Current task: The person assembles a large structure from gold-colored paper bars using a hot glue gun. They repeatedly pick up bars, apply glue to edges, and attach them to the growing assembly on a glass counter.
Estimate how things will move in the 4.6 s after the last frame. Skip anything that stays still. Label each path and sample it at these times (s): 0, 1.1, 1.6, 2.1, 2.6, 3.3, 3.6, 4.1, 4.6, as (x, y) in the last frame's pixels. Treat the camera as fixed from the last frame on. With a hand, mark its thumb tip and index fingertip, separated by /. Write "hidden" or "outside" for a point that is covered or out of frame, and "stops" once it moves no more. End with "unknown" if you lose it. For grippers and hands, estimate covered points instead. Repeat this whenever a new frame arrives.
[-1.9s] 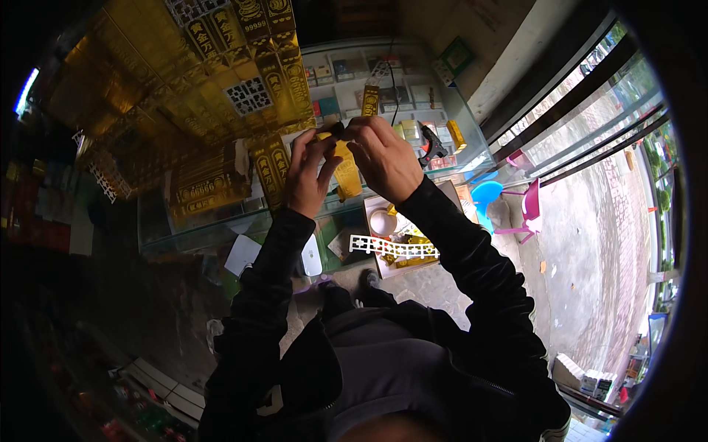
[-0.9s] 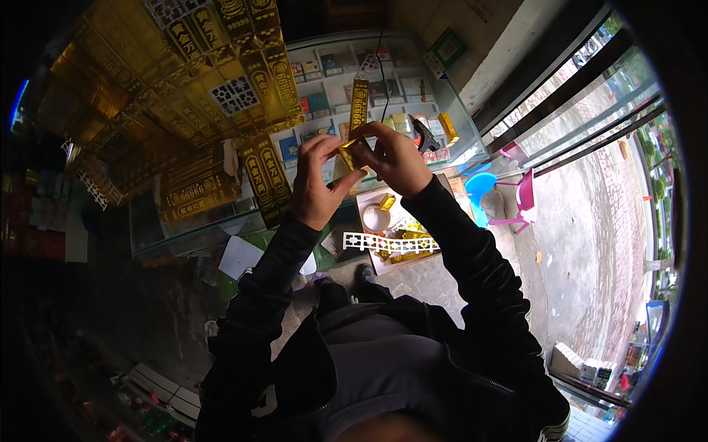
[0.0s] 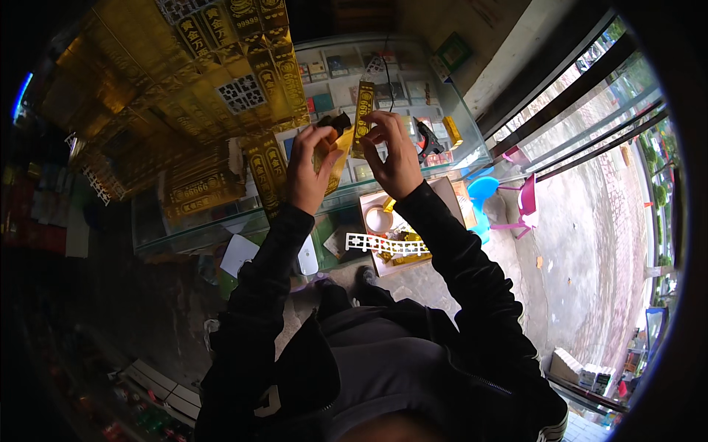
gold paper bar: (336, 146) (327, 160) (328, 163) (329, 168) (333, 172) (304, 187) (313, 187) stops
black hot glue gun: (429, 139) (429, 139) (429, 139) (429, 139) (429, 139) (428, 142) (436, 124) (418, 129) (404, 139)
left hand: (340, 152)/(327, 128) (327, 162)/(321, 154) (332, 172)/(333, 161) (341, 176)/(319, 148) (345, 185)/(326, 151) (288, 169)/(290, 161) (291, 161)/(304, 158) (294, 166)/(304, 150) (304, 172)/(308, 151)
right hand: (363, 145)/(368, 119) (342, 147)/(343, 130) (345, 145)/(336, 133) (338, 148)/(335, 137) (342, 152)/(339, 133) (411, 152)/(433, 159) (430, 146)/(432, 146) (412, 164)/(408, 134) (399, 177)/(396, 142)

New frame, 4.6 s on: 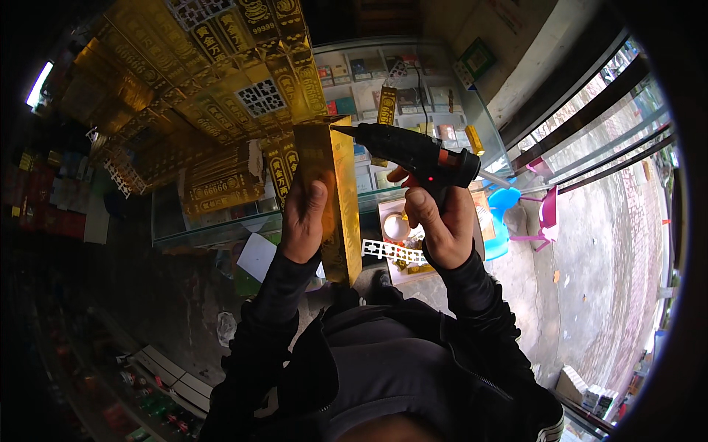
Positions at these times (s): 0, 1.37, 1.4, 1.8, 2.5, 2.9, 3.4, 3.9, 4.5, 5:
gold paper bar: (332, 197) (316, 180) (314, 181) (292, 167) (297, 171) (344, 199) (308, 179) (302, 183) (279, 218) (288, 214)
black hot glue gun: (418, 156) (402, 217) (402, 216) (406, 249) (412, 243) (429, 153) (401, 261) (396, 264) (465, 152) (456, 143)
left hand: (318, 183)/(324, 161) (268, 156)/(304, 141) (265, 154)/(302, 139) (243, 142)/(275, 129) (246, 145)/(276, 133) (306, 163)/(342, 158) (263, 147)/(298, 138) (257, 153)/(292, 145) (233, 195)/(265, 190) (247, 195)/(273, 184)
right hand: (411, 195)/(412, 157) (401, 241)/(409, 204) (400, 245)/(408, 208) (403, 280)/(407, 244) (412, 270)/(418, 231) (419, 186)/(433, 145) (404, 288)/(419, 241) (401, 286)/(412, 256) (456, 150)/(448, 160) (447, 139)/(459, 151)

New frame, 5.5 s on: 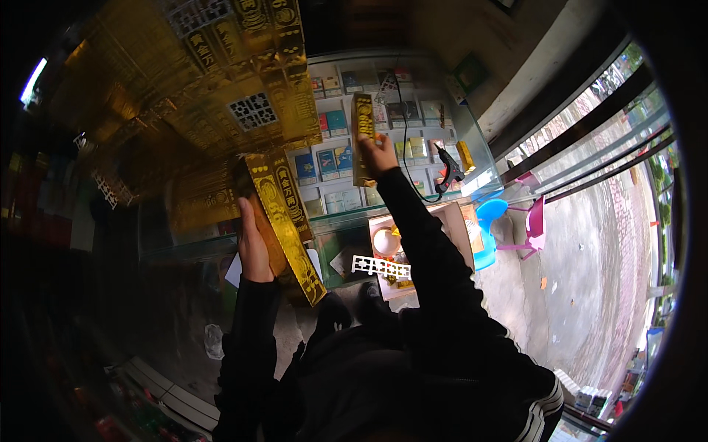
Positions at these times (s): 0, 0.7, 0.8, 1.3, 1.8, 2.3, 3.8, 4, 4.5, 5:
gold paper bar: (279, 229) (316, 200) (315, 201) (325, 194) (330, 192) (333, 193) (325, 199) (367, 215) (356, 233) (342, 233)
gold paper bar: (364, 135) (402, 230) (391, 257) (384, 252) (393, 239) (395, 241) (422, 346) outside hidden (448, 366)
left hand: (237, 204)/(250, 195) (272, 157)/(293, 143) (279, 162)/(314, 153) (300, 140)/(322, 142) (313, 144)/(327, 148) (314, 144)/(328, 148) (324, 179)/(296, 129) (388, 236)/(330, 146) (416, 281)/(351, 161) (368, 136)/(329, 104)
right hand: (363, 133)/(368, 138) (414, 199)/(421, 151) (404, 206)/(419, 151) (384, 184)/(393, 146) (383, 182)/(390, 151) (384, 184)/(391, 154) (391, 227)/(409, 165) (444, 204)/(455, 129) (422, 245)/(440, 153) (383, 194)/(390, 137)

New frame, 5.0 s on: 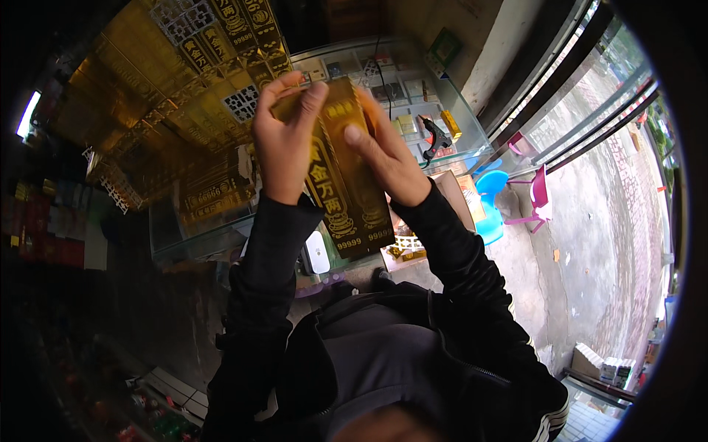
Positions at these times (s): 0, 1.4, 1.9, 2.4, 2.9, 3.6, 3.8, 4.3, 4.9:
gold paper bar: (321, 177) (333, 158) (325, 158) (328, 148) (282, 176) (174, 181) (164, 191) (172, 183) (175, 181)
gold paper bar: (356, 166) (356, 150) (346, 148) (343, 141) (297, 156) (197, 154) (182, 166) (182, 157) (195, 151)
black hot glue gun: (436, 136) (436, 136) (436, 136) (436, 136) (433, 135) (287, 140) (229, 189) (228, 185) (274, 154)
left hand: (326, 86)/(298, 74) (344, 174)/(328, 147) (348, 159)/(330, 142) (342, 155)/(335, 140) (237, 166)/(255, 140) (140, 194)/(151, 160) (129, 196)/(139, 166) (129, 190)/(141, 158) (134, 185)/(142, 153)
right hand: (348, 133)/(355, 94) (359, 144)/(362, 106) (352, 141)/(370, 100) (380, 175)/(382, 148) (422, 144)/(437, 151) (285, 189)/(277, 162) (234, 227)/(234, 187) (236, 225)/(234, 178) (274, 201)/(282, 150)

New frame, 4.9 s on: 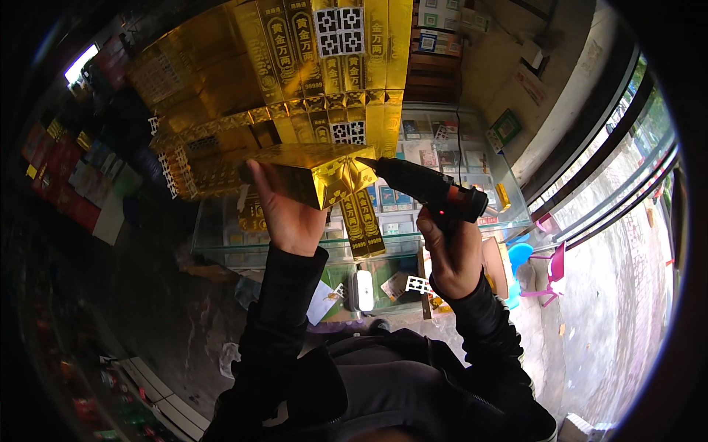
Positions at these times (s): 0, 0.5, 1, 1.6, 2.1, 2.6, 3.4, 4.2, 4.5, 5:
gold paper bar: (301, 182) (299, 175) (309, 179) (309, 184) (298, 193) (285, 206) (277, 215) (274, 208) (266, 197) (264, 190)
gold paper bar: (332, 162) (335, 158) (345, 161) (346, 166) (336, 173) (320, 182) (306, 196) (302, 190) (294, 180) (278, 172)
black hot glue gun: (431, 190) (432, 205) (418, 230) (455, 215) (447, 219) (453, 206) (385, 131) (374, 146) (382, 169) (397, 196)
left hand: (251, 168)/(271, 141) (252, 162)/(276, 140) (257, 165)/(277, 145) (260, 168)/(287, 142) (254, 176)/(287, 149) (246, 181)/(314, 154) (295, 213)/(288, 183) (288, 210)/(286, 178) (274, 200)/(273, 171) (248, 187)/(257, 160)
right hand: (417, 226)/(435, 189) (423, 242)/(434, 206) (407, 260)/(423, 222) (441, 246)/(452, 217) (439, 248)/(449, 210) (443, 239)/(438, 205) (389, 168)/(385, 159) (382, 190)/(379, 172) (388, 212)/(389, 181) (405, 236)/(405, 206)

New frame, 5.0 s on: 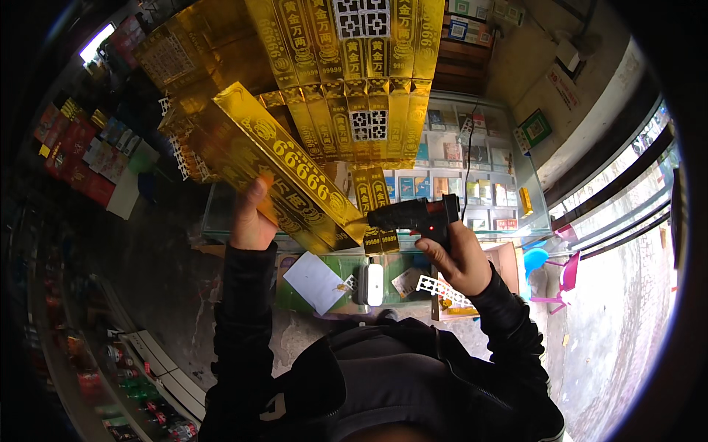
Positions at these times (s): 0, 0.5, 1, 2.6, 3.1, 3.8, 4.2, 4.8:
gold paper bar: (271, 186) (261, 184) (308, 208) (209, 166) (125, 172) (123, 116) (229, 17) (259, 19)
gold paper bar: (288, 167) (277, 168) (335, 195) (222, 155) (130, 160) (138, 97) (245, 7) (277, 14)
black hot glue gun: (416, 217) (424, 212) (413, 142) (452, 178) (479, 211) (475, 215) stops
left hand: (253, 185)/(266, 151) (239, 186)/(257, 153) (305, 214)/(308, 172) (186, 169)/(206, 160) (117, 168)/(127, 157) (118, 115)/(131, 97) (235, 10)/(244, 4) (265, 12)/(270, 4)
right hand: (421, 248)/(424, 214) (424, 245)/(427, 216) (415, 184)/(418, 144) (444, 201)/(444, 198) (446, 186)/(452, 189) (287, 96)/(288, 105) (296, 112)/(295, 129) outside

